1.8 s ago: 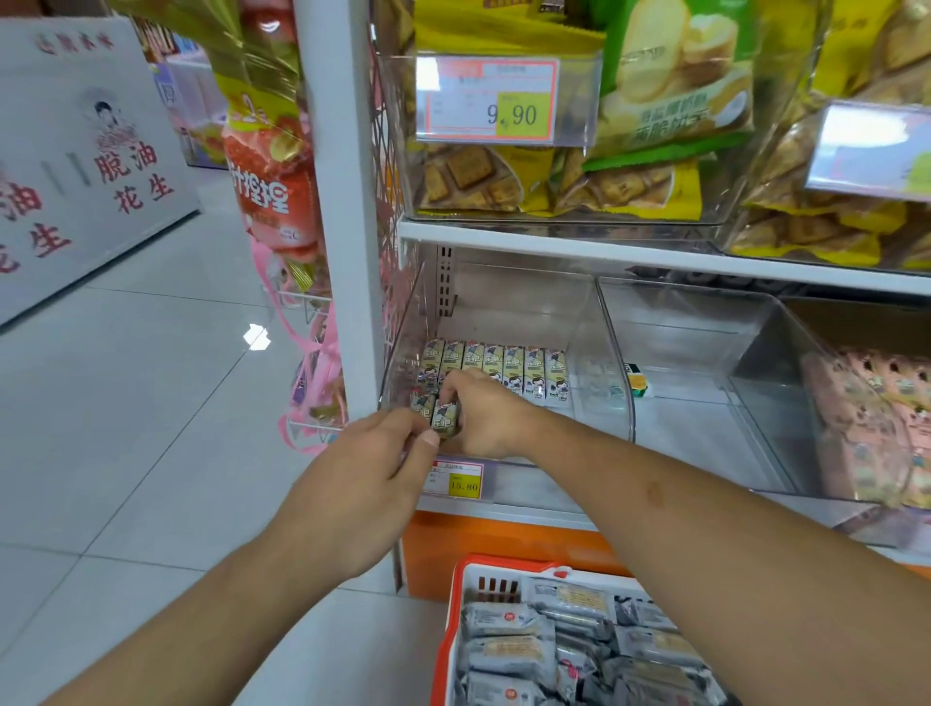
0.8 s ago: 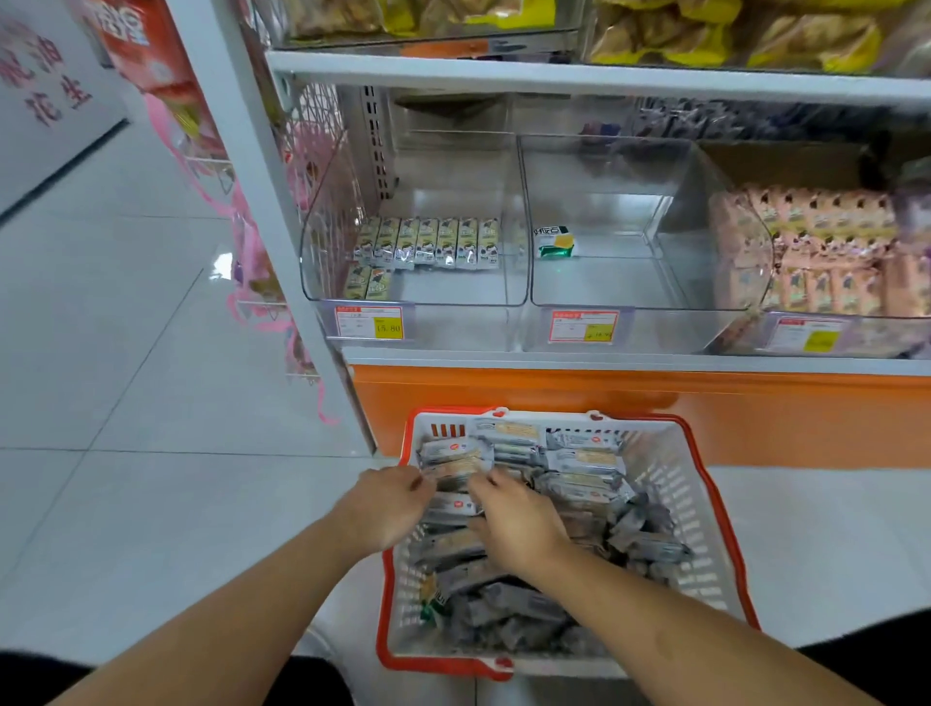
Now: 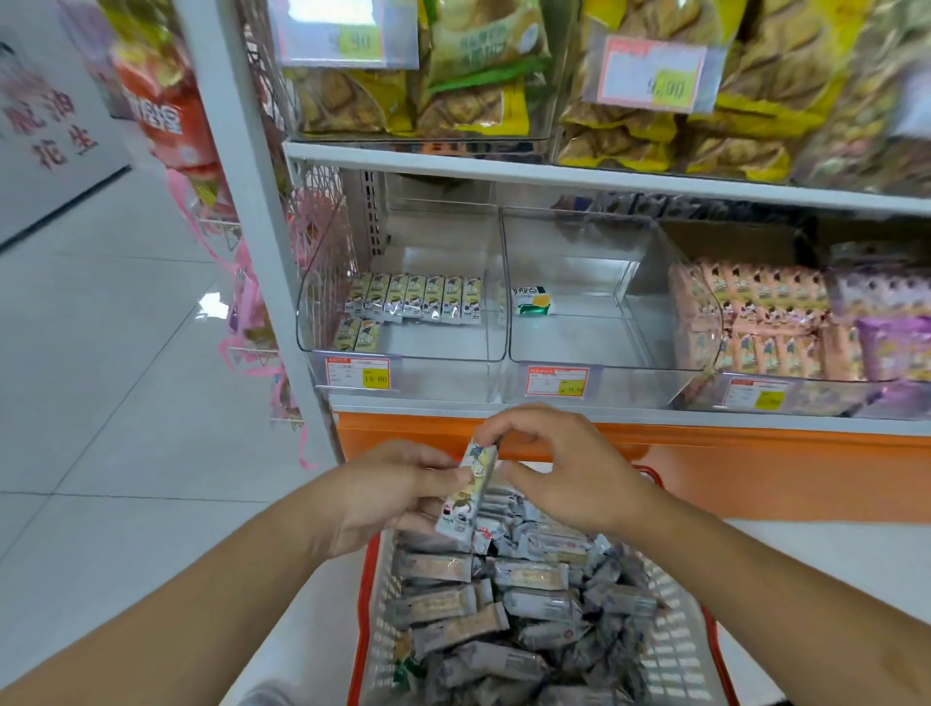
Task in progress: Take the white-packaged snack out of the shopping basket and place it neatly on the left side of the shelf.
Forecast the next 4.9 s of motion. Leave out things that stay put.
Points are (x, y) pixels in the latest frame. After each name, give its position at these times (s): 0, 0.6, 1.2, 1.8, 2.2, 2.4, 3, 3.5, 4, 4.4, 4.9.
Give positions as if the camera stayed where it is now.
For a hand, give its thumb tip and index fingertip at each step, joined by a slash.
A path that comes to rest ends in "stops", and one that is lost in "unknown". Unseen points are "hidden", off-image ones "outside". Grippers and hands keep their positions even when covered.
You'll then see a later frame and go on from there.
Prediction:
white snack packet: (467, 491) (432, 343) (387, 337) stops
white snack packet: hidden hidden hidden hidden hidden hidden (475, 503) (465, 447) (420, 310) (406, 335) (410, 338)
left hand: (474, 475)/(474, 483) (380, 315)/(384, 342) (340, 315)/(344, 344) (364, 342)/(374, 353) (399, 533)/(387, 523) (389, 533)/(383, 521) (493, 499)/(474, 497) (477, 436)/(458, 460) (358, 318)/(349, 354) (367, 324)/(352, 357) (377, 336)/(384, 348)
right hand: (496, 462)/(480, 445) (403, 375)/(423, 307) (381, 362)/(378, 328) (417, 323)/(417, 322) (452, 540)/(441, 497) (449, 550)/(442, 502) (475, 445)/(468, 449) (446, 490)/(456, 419) (397, 339)/(416, 276) (395, 363)/(401, 322) (390, 325)/(407, 304)

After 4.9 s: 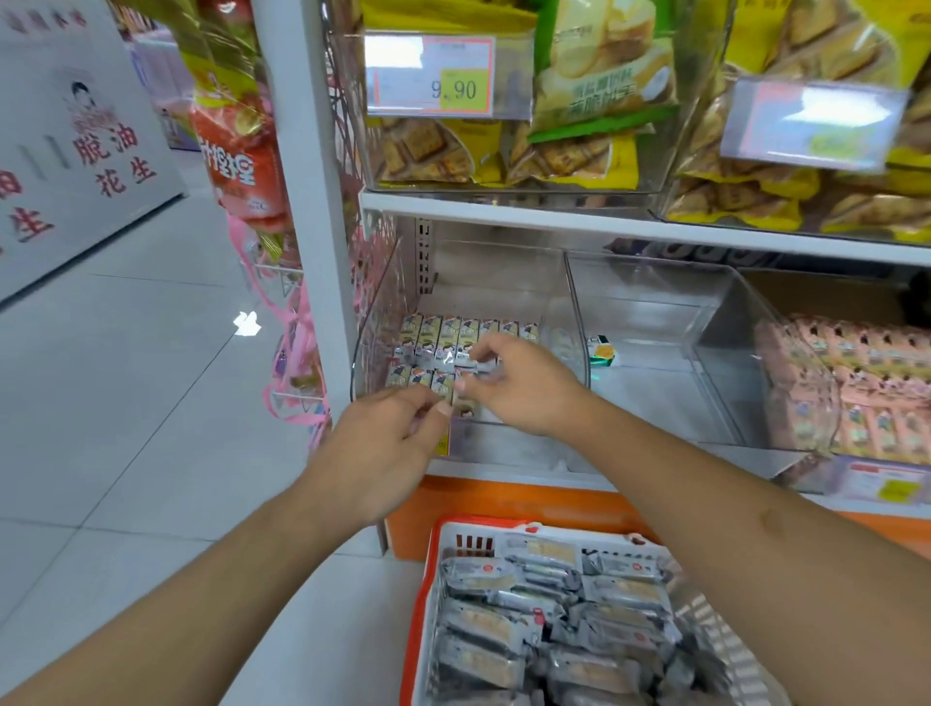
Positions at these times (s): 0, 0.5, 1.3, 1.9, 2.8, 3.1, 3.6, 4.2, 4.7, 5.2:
white snack packet: hidden hidden (557, 616) (537, 472) (486, 390) (486, 404) (491, 395) stops
white snack packet: hidden hidden hidden hidden hidden hidden hidden hidden (567, 597) (570, 484)
left hand: (445, 402)/(450, 414) (485, 619)/(468, 650) (604, 607)/(583, 591) (537, 432)/(532, 457) (443, 396)/(431, 432) (446, 395)/(447, 428) (497, 581)/(494, 606) (492, 624)/(485, 651) (583, 572)/(572, 551) (583, 517)/(563, 411)
right hand: (452, 383)/(469, 357) (604, 666)/(599, 652) (583, 564)/(563, 551) (526, 518)/(545, 429) (468, 418)/(485, 380) (468, 379)/(489, 390) (566, 618)/(566, 607) outside/(631, 673) (604, 585)/(545, 520) (552, 541)/(553, 421)

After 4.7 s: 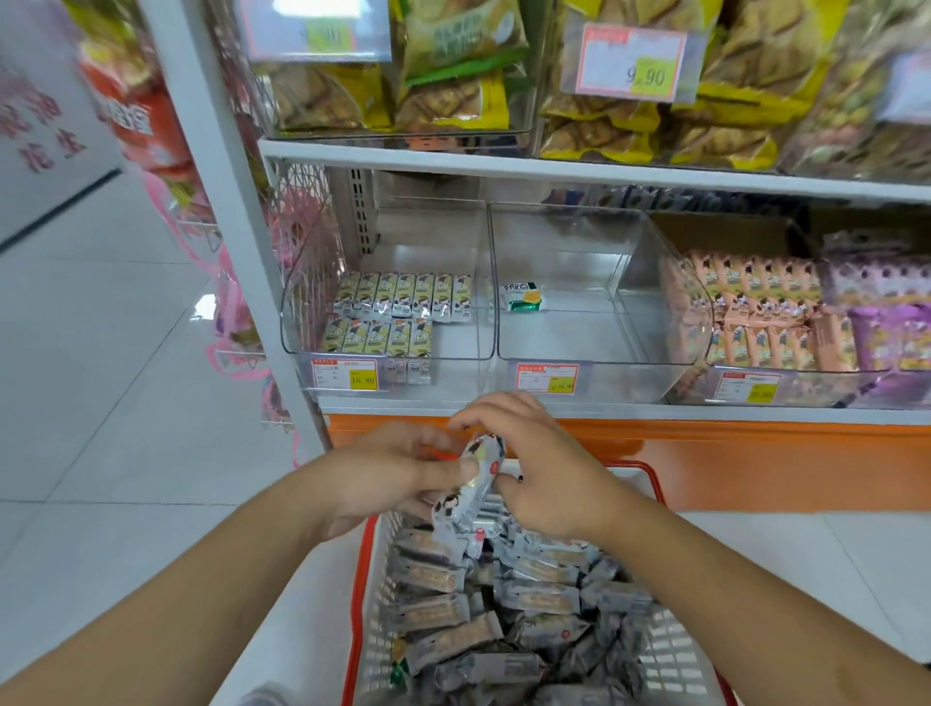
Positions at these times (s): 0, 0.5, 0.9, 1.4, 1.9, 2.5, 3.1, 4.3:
white snack packet: (468, 488) (459, 390) (440, 309) (442, 342) stops
white snack packet: hidden hidden hidden hidden hidden hidden (525, 499) (461, 410)
left hand: (479, 464)/(477, 455) (467, 413)/(457, 332) (456, 346)/(438, 270) (448, 369)/(445, 315) (442, 341)/(431, 302) (409, 554)/(374, 582) (492, 531)/(481, 512) (463, 429)/(463, 354)
right hand: (505, 480)/(453, 430) (449, 440)/(450, 342) (475, 299)/(463, 259) (509, 315)/(503, 325) (516, 313)/(508, 318) (613, 595)/(602, 573) (538, 503)/(519, 485) (457, 456)/(480, 423)

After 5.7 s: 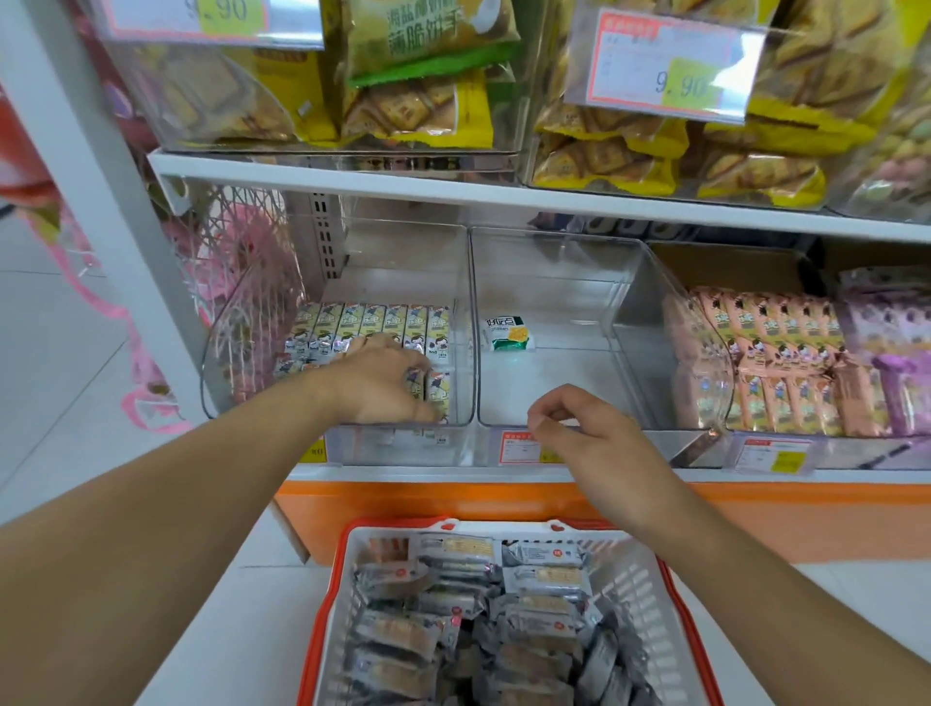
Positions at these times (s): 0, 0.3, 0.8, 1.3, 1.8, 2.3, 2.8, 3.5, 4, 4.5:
white snack packet: hidden hidden hidden hidden (486, 564) (450, 516) (362, 409) (296, 310) (295, 320) (295, 320)
left hand: (440, 411)/(435, 358) (407, 390)/(412, 368) (373, 672)/(328, 605) (380, 665)/(331, 604) (437, 545)/(439, 589) (450, 499)/(439, 490) (332, 388)/(345, 404) (259, 389)/(264, 406) (276, 412)/(284, 401) (357, 632)/(355, 604)
right hand: (534, 414)/(529, 425) (562, 436)/(557, 427) (556, 684)/(545, 611) (546, 673)/(537, 607) (483, 596)/(469, 537) (440, 600)/(439, 462) (331, 479)/(346, 367) (275, 341)/(289, 297) (320, 336)/(306, 308) (426, 625)/(405, 570)

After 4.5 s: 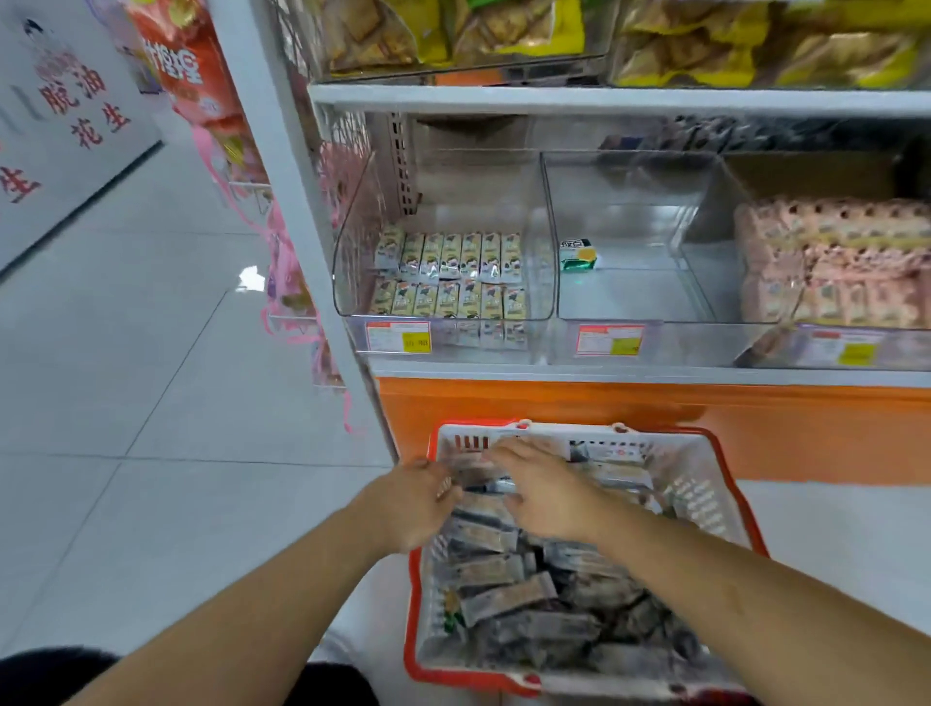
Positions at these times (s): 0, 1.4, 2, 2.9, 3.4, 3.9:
white snack packet: (473, 469) (523, 404) (497, 321) (409, 241) stops
left hand: (458, 486)/(451, 473) (538, 400)/(521, 419) (462, 288)/(463, 315) (391, 258)/(379, 305) (463, 366)/(456, 397) (443, 479)/(439, 470)
right hand: (509, 493)/(489, 454) (529, 430)/(516, 366) (482, 360)/(490, 285) (397, 256)/(408, 208) (500, 356)/(495, 355) (547, 495)/(534, 446)

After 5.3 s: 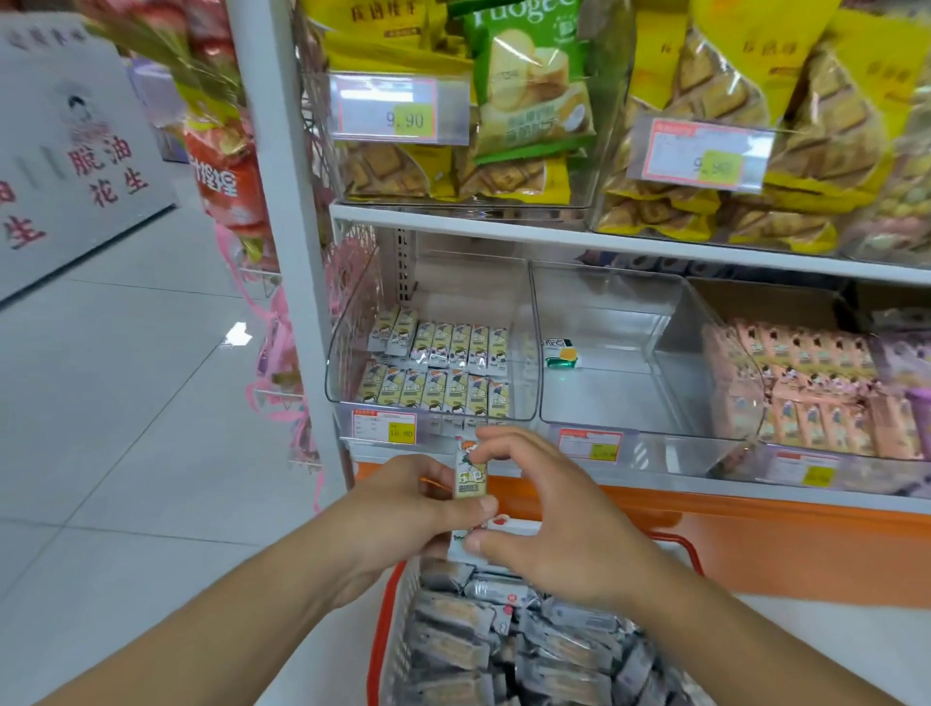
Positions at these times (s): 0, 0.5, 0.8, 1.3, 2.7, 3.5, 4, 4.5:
white snack packet: (470, 483) (439, 339) (426, 337) stops
white snack packet: hidden hidden hidden hidden (522, 627) (507, 493) (446, 332) (441, 331)
left hand: (498, 506)/(466, 491) (395, 374)/(392, 405) (406, 386)/(386, 418) (408, 390)/(393, 421) (520, 592)/(504, 614) (513, 461)/(506, 490) (411, 376)/(396, 411) (412, 379)/(394, 412)
right hand: (463, 540)/(469, 464) (420, 356)/(438, 315) (410, 350)/(424, 312) (414, 337)/(426, 307) (547, 636)/(524, 598) (491, 538)/(502, 456) (426, 357)/(445, 315) (440, 346)/(446, 305)

